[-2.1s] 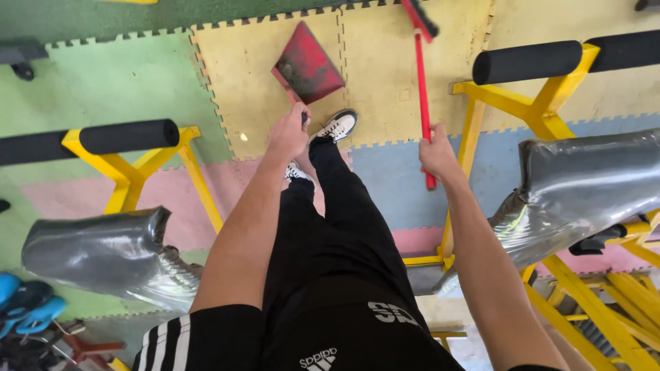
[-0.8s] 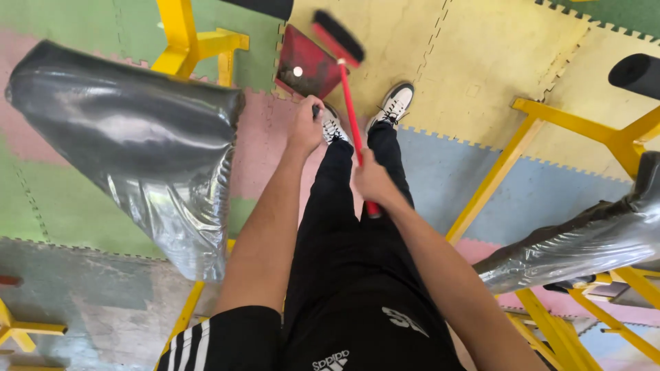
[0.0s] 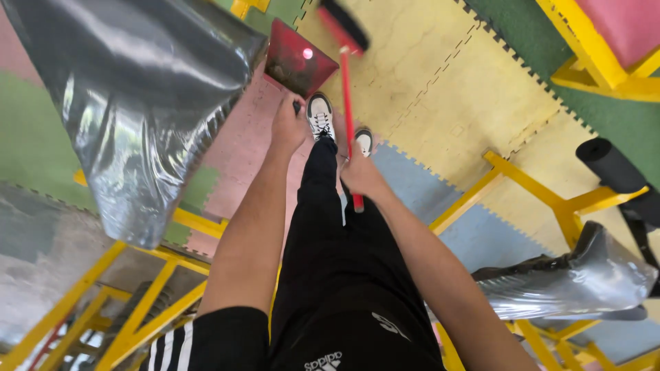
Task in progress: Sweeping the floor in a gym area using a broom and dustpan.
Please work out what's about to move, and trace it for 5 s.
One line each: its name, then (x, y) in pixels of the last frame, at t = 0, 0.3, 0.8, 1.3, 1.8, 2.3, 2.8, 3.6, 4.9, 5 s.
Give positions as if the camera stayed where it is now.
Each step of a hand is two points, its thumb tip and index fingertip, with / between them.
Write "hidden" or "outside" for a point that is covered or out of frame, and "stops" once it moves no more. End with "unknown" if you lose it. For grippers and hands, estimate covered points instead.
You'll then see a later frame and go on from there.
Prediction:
red long-handled dustpan: (297, 61) (292, 81) (249, 158) (229, 201) (205, 234) (187, 255) (177, 279) (200, 262) (270, 228) (269, 228)
red broom with black bristles: (348, 103) (358, 144) (386, 87) (280, 213) (286, 193) (237, 270) (234, 229) (309, 238) (335, 239) (310, 249)
left hand: (303, 107)/(301, 102) (297, 125)/(296, 121) (265, 208)/(261, 205) (254, 228)/(248, 221) (224, 263)/(218, 261) (219, 274)/(212, 271) (202, 299)/(197, 297) (228, 292)/(226, 287) (279, 265)/(280, 260) (277, 265)/(279, 259)
right hand: (349, 158)/(350, 143) (392, 196)/(387, 171) (405, 127)/(406, 106) (314, 257)/(312, 229) (313, 234)/(312, 209) (268, 297)/(266, 278) (260, 263)/(260, 243) (343, 284)/(340, 258) (325, 281)/(335, 266) (309, 291)/(319, 276)

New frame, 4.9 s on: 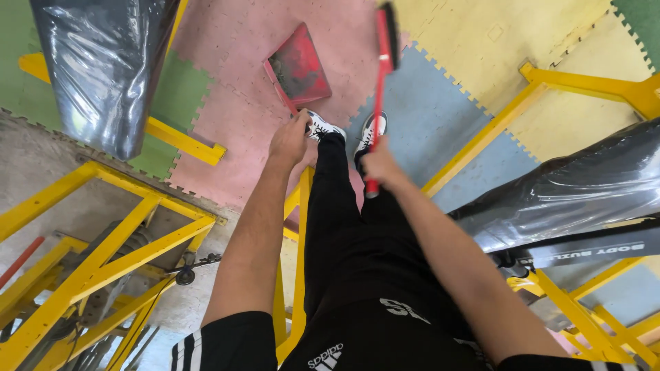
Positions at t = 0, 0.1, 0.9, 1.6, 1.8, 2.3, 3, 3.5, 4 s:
red long-handled dustpan: (297, 69) (296, 68) (427, 37) (501, 21) (513, 15) (488, 7) outside outside outside
red broom with black bristles: (378, 100) (347, 110) (523, 97) (495, 106) (525, 115) (460, 89) (471, 92) (509, 64) (633, 32)
left hand: (305, 131)/(307, 122) (303, 129)/(307, 119) (398, 100)/(405, 92) (467, 82)/(480, 70) (467, 75)/(484, 63) (438, 57)/(451, 57) (436, 41)/(446, 34) (442, 21)/(447, 11) outside
right hand: (363, 159)/(375, 142) (345, 168)/(356, 152) (501, 158)/(510, 140) (498, 171)/(493, 148) (509, 180)/(513, 160) (428, 140)/(437, 130) (428, 127)/(439, 124) (478, 137)/(483, 118) (581, 109)/(583, 91)

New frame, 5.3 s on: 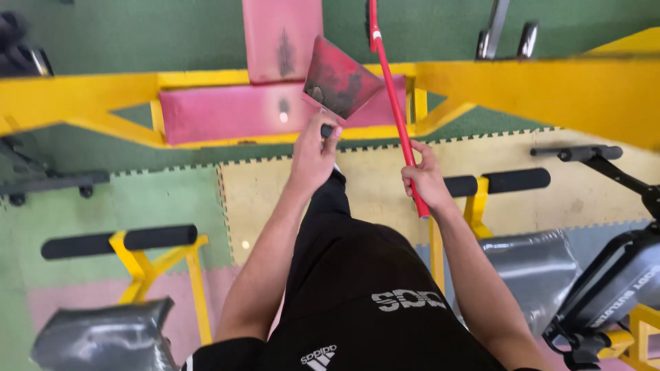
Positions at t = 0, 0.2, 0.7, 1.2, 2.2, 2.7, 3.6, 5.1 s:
red long-handled dustpan: (338, 80) (323, 4) outside outside outside outside outside outside
red broom with black bristles: (394, 100) (400, 45) outside outside outside outside outside outside
left hand: (339, 128)/(332, 126) (324, 71)/(317, 69) outside outside outside outside outside outside
right hand: (404, 172)/(408, 143) (403, 107)/(410, 81) outside outside outside outside outside outside

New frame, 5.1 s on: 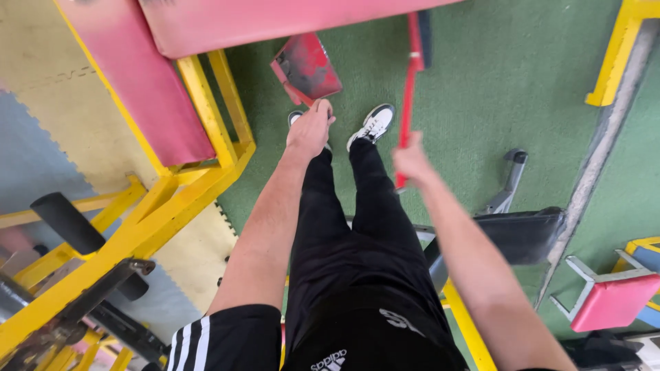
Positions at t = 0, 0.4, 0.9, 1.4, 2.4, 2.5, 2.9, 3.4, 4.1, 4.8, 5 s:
red long-handled dustpan: (305, 69) (290, 67) (246, 79) (237, 88) (260, 200) (260, 201) (258, 213) (263, 212) (264, 213) (278, 165) (316, 120)
red broom with black bristles: (407, 101) (388, 103) (304, 127) (324, 101) (286, 138) (303, 166) (282, 138) (311, 208) (308, 182) (369, 151) (436, 123)
left hand: (332, 117)/(327, 113) (308, 115)/(302, 110) (266, 125)/(261, 120) (270, 135)/(248, 114) (289, 211)/(284, 212) (291, 211)/(285, 211) (288, 229)/(283, 227) (302, 219)/(293, 214) (305, 224)/(299, 220) (318, 195)/(312, 192) (348, 170)/(343, 164)
right hand: (397, 150)/(405, 138) (418, 173)/(419, 149) (317, 184)/(319, 162) (371, 148)/(366, 124) (339, 163)/(324, 144) (358, 192)/(341, 174) (343, 155)/(324, 130) (354, 226)/(341, 203) (349, 220)/(339, 196) (422, 195)/(414, 169) (482, 171)/(475, 149)

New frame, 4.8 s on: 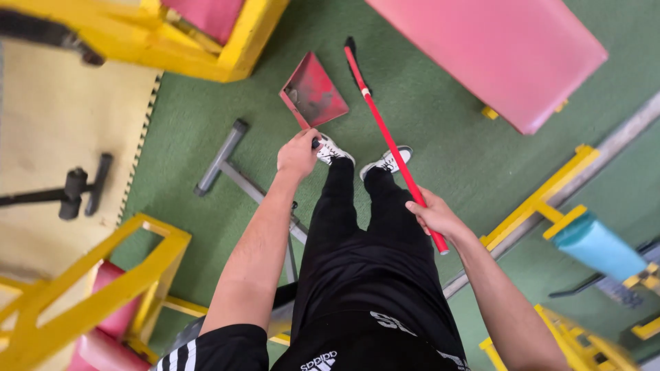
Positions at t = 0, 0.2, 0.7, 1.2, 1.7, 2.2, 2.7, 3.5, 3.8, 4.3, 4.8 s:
red long-handled dustpan: (312, 93) (374, 87) (477, 122) (498, 131) (501, 133) (519, 170) (527, 192) (539, 210) (541, 216) (539, 212) (545, 210)
red broom with black bristles: (391, 144) (443, 165) (525, 210) (524, 224) (473, 199) (522, 250) (507, 265) (532, 278) (523, 272) (524, 274) (517, 267)
left hand: (321, 147)/(318, 140) (362, 147)/(362, 139) (449, 163)/(451, 160) (464, 171)/(467, 164) (468, 172)/(469, 165) (488, 196)/(490, 189) (499, 217)/(501, 209) (513, 233)/(515, 227) (513, 237)/(514, 230) (511, 236)/(513, 229) (513, 232)/(517, 222)
right hand: (409, 205)/(410, 184) (452, 220)/(452, 203) (517, 251)/(524, 236) (497, 253)/(501, 247) (458, 249)/(458, 234) (504, 265)/(509, 260) (500, 311)/(498, 295) (508, 312)/(512, 299) (505, 304)/(511, 290) (499, 297)/(506, 288) (493, 293)/(495, 282)

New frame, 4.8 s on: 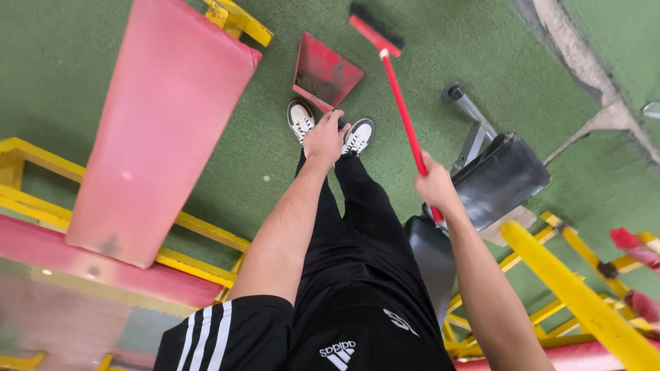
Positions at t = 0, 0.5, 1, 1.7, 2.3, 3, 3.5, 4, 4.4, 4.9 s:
red long-handled dustpan: (324, 72) (331, 68) (406, 65) (504, 122) (490, 171) (475, 193) (440, 221) (435, 241) (424, 272) (390, 297)
red broom with black bristles: (404, 113) (380, 143) (447, 174) (448, 219) (378, 242) (413, 206) (369, 248) (385, 249) (349, 284) (314, 303)
left hand: (347, 126)/(339, 113) (339, 123)/(334, 111) (379, 121)/(381, 111) (458, 134)/(463, 127) (475, 149)/(478, 150) (448, 189)/(452, 189) (420, 209)/(424, 211) (422, 229)/(424, 229) (418, 259)/(419, 258) (391, 285)/(392, 282)
right hand: (419, 174)/(418, 149) (396, 208)/(397, 181) (433, 231)/(443, 210) (423, 247)/(423, 239) (359, 240)/(355, 241) (375, 218)/(376, 214) (354, 238)/(355, 242) (354, 258)/(354, 251) (331, 284)/(326, 279) (292, 303)/(287, 295)

